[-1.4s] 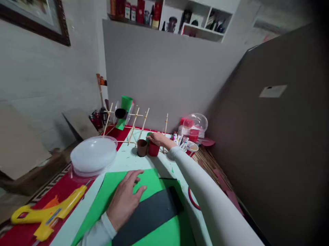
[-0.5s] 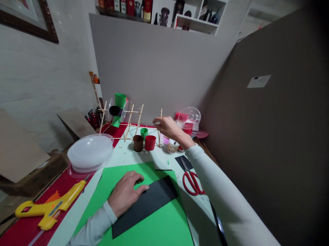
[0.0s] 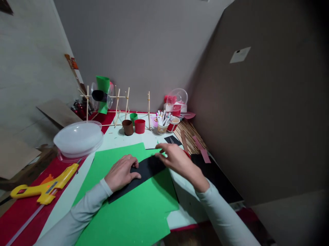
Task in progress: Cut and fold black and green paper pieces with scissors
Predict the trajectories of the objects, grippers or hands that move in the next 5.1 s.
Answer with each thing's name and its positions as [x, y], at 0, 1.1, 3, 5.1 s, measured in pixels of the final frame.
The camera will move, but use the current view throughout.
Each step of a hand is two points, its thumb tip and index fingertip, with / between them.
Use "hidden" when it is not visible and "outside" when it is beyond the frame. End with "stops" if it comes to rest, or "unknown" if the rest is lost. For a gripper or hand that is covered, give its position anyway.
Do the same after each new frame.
black paper strip: [141, 174] [144, 151] [174, 139] [187, 131]
green paper sheet with notched corners: [129, 202] [129, 202] [134, 175] hidden
left hand: [140, 175]/[137, 169] outside/[92, 225] [103, 181]/[106, 175] unknown
right hand: [157, 154]/[155, 151] [153, 151]/[153, 146] [189, 146]/[186, 148] [202, 135]/[199, 139]

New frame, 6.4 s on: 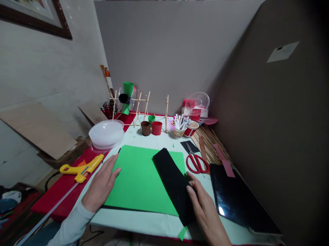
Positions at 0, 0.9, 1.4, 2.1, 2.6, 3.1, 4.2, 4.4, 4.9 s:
black paper strip: [174, 183] [155, 156] [148, 147] [141, 138] [153, 149] [152, 150] [147, 145] [150, 145] [151, 149]
red-handled scissors: [194, 158] [194, 158] [192, 156] [192, 156] [181, 161] [181, 161] [179, 159] [176, 158] [173, 151]
left hand: [120, 168]/[119, 155] [160, 154]/[156, 158] unknown
right hand: [188, 186]/[186, 174] [168, 166]/[167, 167] [191, 163]/[190, 165] [197, 164]/[195, 156] [163, 203]/[159, 183] [212, 232]/[207, 233] [180, 158]/[181, 157] [177, 161]/[178, 158] [172, 155]/[168, 148]

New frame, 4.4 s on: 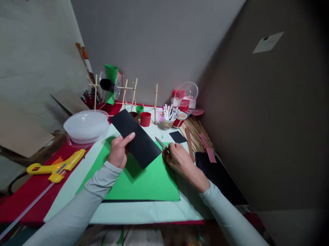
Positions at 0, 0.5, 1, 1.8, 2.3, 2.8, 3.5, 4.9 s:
black paper strip: [136, 137] [138, 142] [145, 140] [146, 142] [147, 136] [147, 136] [142, 137] [115, 128]
red-handled scissors: [164, 148] [161, 142] [159, 143] [162, 145] [162, 145] [161, 146] [159, 147] [153, 160]
left hand: [137, 133]/[135, 131] [136, 134]/[137, 137] [136, 141]/[146, 136] [137, 137]/[142, 131] [137, 136]/[130, 125] [139, 140]/[136, 128] [150, 145]/[150, 145] [117, 125]/[114, 117]
right hand: [165, 152]/[166, 148] [160, 146]/[156, 139] [158, 154]/[151, 143] [159, 154]/[153, 142] [154, 151]/[159, 142] [152, 151]/[159, 143] [149, 156]/[156, 143] [158, 158]/[144, 171]

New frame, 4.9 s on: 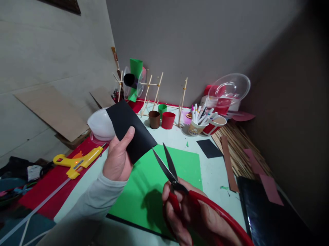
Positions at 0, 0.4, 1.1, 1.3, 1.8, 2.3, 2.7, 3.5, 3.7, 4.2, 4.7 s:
black paper strip: [132, 130] [138, 134] [141, 135] [142, 134] [144, 135] [145, 133] [141, 132] [147, 137] [147, 136] [152, 140] [156, 144]
red-handled scissors: [177, 187] [180, 184] [181, 183] [185, 180] [186, 180] [182, 179] [180, 182] [178, 179] [178, 179] [180, 179] [182, 177]
left hand: [135, 126]/[132, 116] [139, 128]/[139, 119] [141, 130]/[144, 123] [147, 131]/[145, 123] [153, 136]/[148, 126] [148, 136]/[148, 126] [149, 138]/[151, 128] [157, 142]/[157, 134] [158, 142]/[158, 134] [165, 146]/[162, 139] [170, 151]/[167, 144]
right hand: [188, 189]/[163, 198] [199, 192]/[167, 196] [199, 191]/[169, 195] [203, 185]/[173, 191] [194, 181]/[175, 191] [188, 181]/[173, 190] [182, 184]/[170, 193] [181, 186]/[172, 183] [179, 186]/[171, 179] [182, 181]/[169, 168] [184, 176]/[168, 159]

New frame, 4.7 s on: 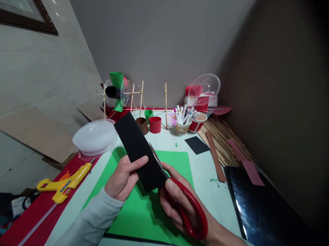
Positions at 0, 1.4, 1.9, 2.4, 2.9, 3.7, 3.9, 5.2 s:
black paper strip: [139, 151] [137, 158] [143, 164] [144, 167] [146, 167] outside [131, 203] [126, 137]
red-handled scissors: [168, 178] [165, 180] [168, 178] [167, 179] [169, 177] [211, 157] [206, 157] [167, 191]
left hand: [152, 155]/[151, 149] [141, 147]/[141, 145] [146, 150]/[146, 146] [147, 151]/[146, 147] [146, 151]/[146, 150] [159, 221]/[164, 205] [145, 164]/[153, 143] [126, 139]/[125, 131]
right hand: [167, 177]/[156, 163] [167, 185]/[157, 163] [171, 177]/[161, 159] [171, 177]/[164, 158] [173, 172]/[164, 156] [195, 166]/[194, 148] [194, 162]/[193, 148] [156, 207]/[152, 203]

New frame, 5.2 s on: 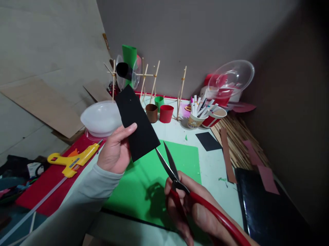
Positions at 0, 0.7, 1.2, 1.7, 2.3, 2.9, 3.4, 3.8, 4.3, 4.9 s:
black paper strip: [138, 123] [139, 127] [139, 127] [140, 127] [147, 125] [151, 127] [155, 131] [157, 133] [161, 136] [162, 139]
red-handled scissors: [178, 186] [178, 189] [177, 189] [178, 184] [186, 179] [181, 179] [183, 177] [185, 178] [187, 179] [188, 176]
left hand: [138, 125]/[137, 116] [138, 126]/[135, 124] [138, 126]/[133, 124] [139, 127]/[138, 123] [154, 132]/[153, 127] [159, 135]/[157, 129] [162, 138]/[161, 132] [163, 140]/[163, 134] [167, 143]/[166, 138] [166, 146]/[166, 139]
right hand: [167, 201]/[160, 193] [174, 207]/[161, 199] [162, 210]/[161, 197] [167, 192]/[161, 190] [197, 186]/[171, 185] [189, 185]/[169, 176] [189, 183]/[174, 175] [184, 174]/[172, 171] [188, 175]/[172, 165] [194, 180]/[172, 160]

